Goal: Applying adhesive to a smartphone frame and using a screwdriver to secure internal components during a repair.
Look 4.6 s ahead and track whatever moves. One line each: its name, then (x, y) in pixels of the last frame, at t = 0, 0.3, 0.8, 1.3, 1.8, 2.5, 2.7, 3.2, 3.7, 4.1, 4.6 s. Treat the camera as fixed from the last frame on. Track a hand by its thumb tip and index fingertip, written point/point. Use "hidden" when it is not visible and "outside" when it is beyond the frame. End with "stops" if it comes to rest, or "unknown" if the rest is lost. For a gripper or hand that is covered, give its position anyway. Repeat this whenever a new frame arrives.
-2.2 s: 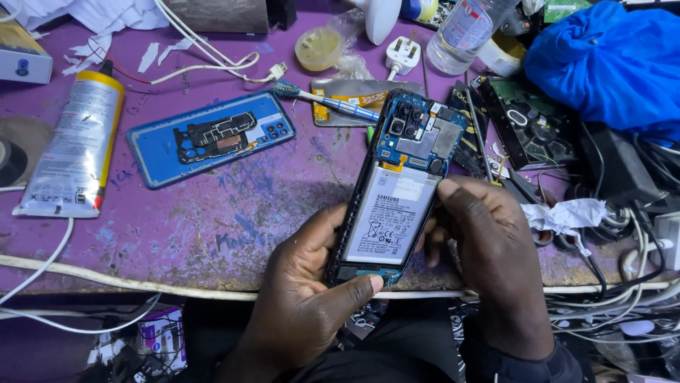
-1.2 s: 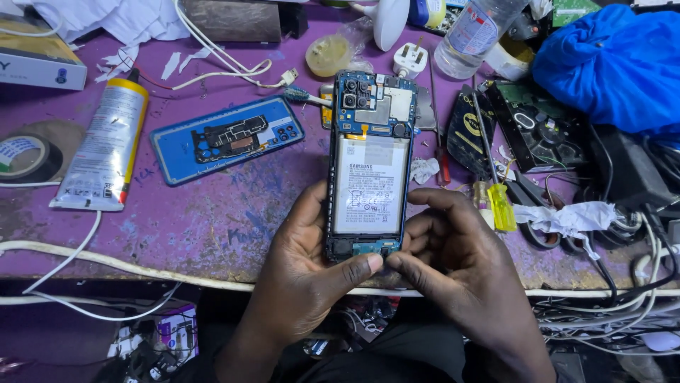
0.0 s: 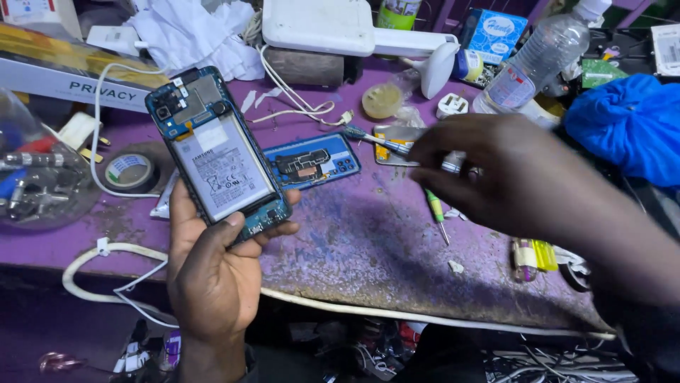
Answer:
opened Samsung smartphone: (218, 155) (206, 161) (203, 152) (222, 152) (344, 162) (379, 174) (378, 174) (376, 175) stops
small black speaker cover: (303, 161) (303, 161) (296, 158) (337, 149) (440, 208) (467, 233) (465, 236) (463, 233) (464, 234) (490, 258) (493, 255)
left hand: (237, 218)/(213, 159) (202, 207)/(197, 154) (203, 196)/(196, 152) (242, 200)/(209, 147) (364, 212)/(327, 154) (400, 222)/(356, 166) (399, 222)/(353, 166) stops
right hand: (412, 178)/(414, 170) (330, 165)/(302, 149) (322, 155)/(293, 140) (349, 155)/(341, 153) (462, 216)/(439, 196) (486, 254)/(480, 230) (485, 257)/(478, 229) (484, 262)/(475, 230) (486, 263)/(479, 230) (514, 247)/(517, 246) (518, 244)/(526, 251)

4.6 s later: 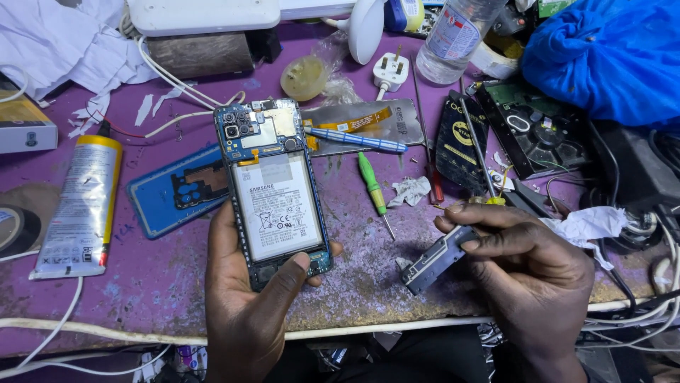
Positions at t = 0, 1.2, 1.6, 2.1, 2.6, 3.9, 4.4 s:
opened Samsung smartphone: (273, 194) (269, 190) (272, 194) (274, 198) (264, 201) (272, 195) (292, 192)
small black speaker cover: (438, 260) (418, 266) (413, 293) (418, 273) (302, 280) (295, 267) (309, 267)
left hand: (303, 253)/(248, 184) (272, 245)/(248, 183) (266, 251)/(251, 187) (263, 256)/(259, 186) (213, 260)/(245, 188) (270, 248)/(256, 184) (289, 272)/(268, 187)
right hand: (462, 246)/(470, 255) (446, 266)/(461, 242) (435, 305)/(448, 278) (430, 275)/(429, 255) (336, 282)/(325, 271) (312, 290)/(305, 240) (333, 281)/(328, 245)

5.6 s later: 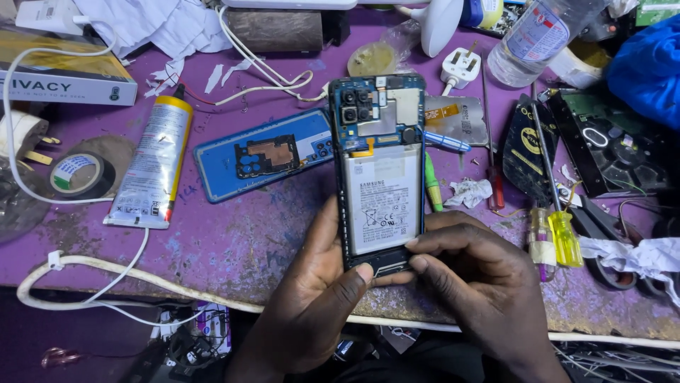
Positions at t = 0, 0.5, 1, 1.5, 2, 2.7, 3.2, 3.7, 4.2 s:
opened Samsung smartphone: (379, 177) (386, 185) (390, 184) (315, 145) (231, 146) (296, 182) (316, 192) (227, 182) (129, 176)
small black speaker cover: (380, 263) (397, 265) (404, 266) (365, 225) (298, 213) (329, 249) (353, 250) (269, 254) (193, 230)
small green screwdriver: (432, 186) (432, 186) (432, 186) (432, 186) (432, 186) (432, 186) (432, 186) (432, 186) (418, 158)
left hand: (370, 269)/(363, 185) (377, 259)/(366, 185) (394, 275)/(378, 193) (347, 239)/(315, 177) (264, 239)/(244, 166) (285, 270)/(301, 182) (304, 249)/(332, 234) (230, 235)/(236, 192) (149, 216)/(152, 154)
right hand: (418, 261)/(412, 247) (428, 255)/(426, 242) (425, 263)/(427, 241) (502, 235)/(506, 220) (472, 208)/(466, 186) (365, 227)/(361, 217) (386, 229)/(376, 227) (415, 222)/(403, 209) (412, 181)/(418, 147)

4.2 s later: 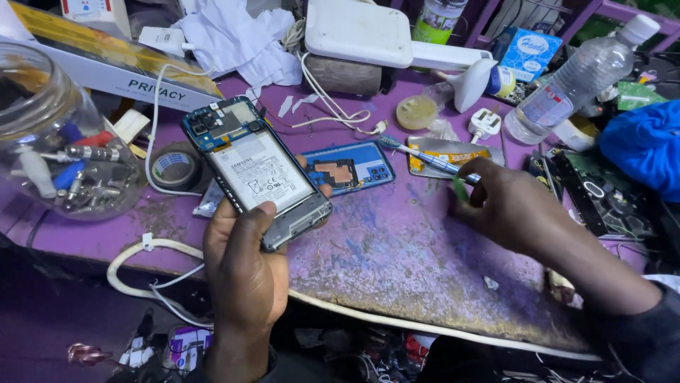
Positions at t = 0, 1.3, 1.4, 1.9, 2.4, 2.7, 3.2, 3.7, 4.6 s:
opened Samsung smartphone: (256, 172) (272, 171) (278, 172) (285, 174) (286, 176) (286, 176) (289, 177) (287, 176) (281, 176)
small black speaker cover: (296, 223) (312, 226) (317, 229) (326, 230) (329, 231) (330, 230) (332, 230) (328, 229) (323, 230)
small green screwdriver: (461, 189) (451, 185) (503, 174) (478, 243) (409, 222) (407, 220) (414, 220) (447, 212) (356, 218)
left hand: (270, 206)/(270, 158) (292, 210)/(288, 167) (296, 212)/(293, 175) (307, 215)/(309, 185) (310, 216)/(315, 189) (310, 216)/(316, 185) (312, 215)/(319, 192) (312, 212)/(314, 179) (304, 213)/(303, 190)
right hand: (455, 208)/(459, 182) (435, 196)/(427, 170) (476, 182)/(475, 184) (500, 231)/(490, 231) (405, 232)/(405, 216) (401, 231)/(401, 214) (407, 228)/(409, 215) (441, 207)/(442, 206) (363, 228)/(352, 217)

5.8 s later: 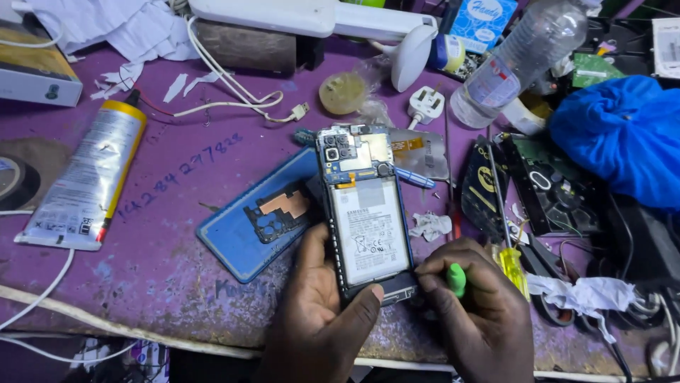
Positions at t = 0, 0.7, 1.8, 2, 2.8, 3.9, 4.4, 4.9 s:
opened Samsung smartphone: (367, 216) (360, 216) (381, 215) stops
small green screwdriver: (456, 279) (441, 280) (455, 272) (459, 269) (454, 267) (499, 285) (495, 284) (491, 282)
left hand: (378, 288)/(345, 217) (375, 289)/(351, 222) (403, 296)/(401, 215) (399, 294)/(400, 219) (400, 296)/(387, 208) (390, 299)/(384, 214) (390, 299)/(384, 215) (395, 300)/(387, 214)
right hand: (426, 276)/(423, 274) (417, 277)/(412, 269) (424, 283)/(428, 274) (425, 281)/(428, 274) (423, 279)/(425, 269) (482, 293)/(526, 276) (480, 291)/(520, 273) (478, 291)/(514, 273)

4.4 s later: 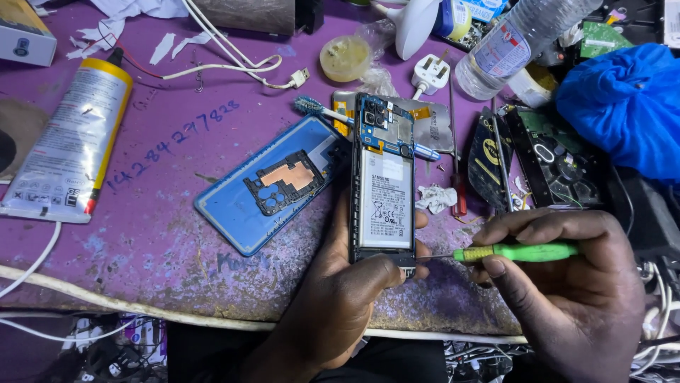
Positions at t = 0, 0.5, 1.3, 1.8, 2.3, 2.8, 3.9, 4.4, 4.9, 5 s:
opened Samsung smartphone: (384, 187) (385, 185) (385, 178) (383, 175) (386, 174) (382, 176) (377, 176) (378, 174) (341, 173) (223, 155)
small black speaker cover: (387, 261) (387, 259) (389, 259) (386, 257) (387, 257) (384, 259) (380, 258) (380, 257) (350, 267) (271, 259)
small green screwdriver: (508, 253) (504, 251) (492, 281) (490, 264) (493, 264) (491, 269) (482, 256) (484, 257) (566, 260) (557, 254)
left hand: (399, 270)/(392, 185) (405, 271)/(394, 185) (401, 266)/(390, 175) (400, 262)/(380, 170) (404, 262)/(388, 173) (396, 266)/(395, 192) (406, 260)/(390, 190) (402, 261)/(387, 183) (375, 272)/(355, 188) (292, 261)/(258, 176)
right hand: (492, 261)/(534, 241) (490, 260)/(528, 241) (493, 304)/(503, 264) (490, 268)/(513, 271) (498, 278)/(506, 255) (489, 286)/(500, 245) (483, 262)/(501, 259) (484, 259)/(500, 259) (580, 239)/(591, 258) (598, 228)/(595, 225)

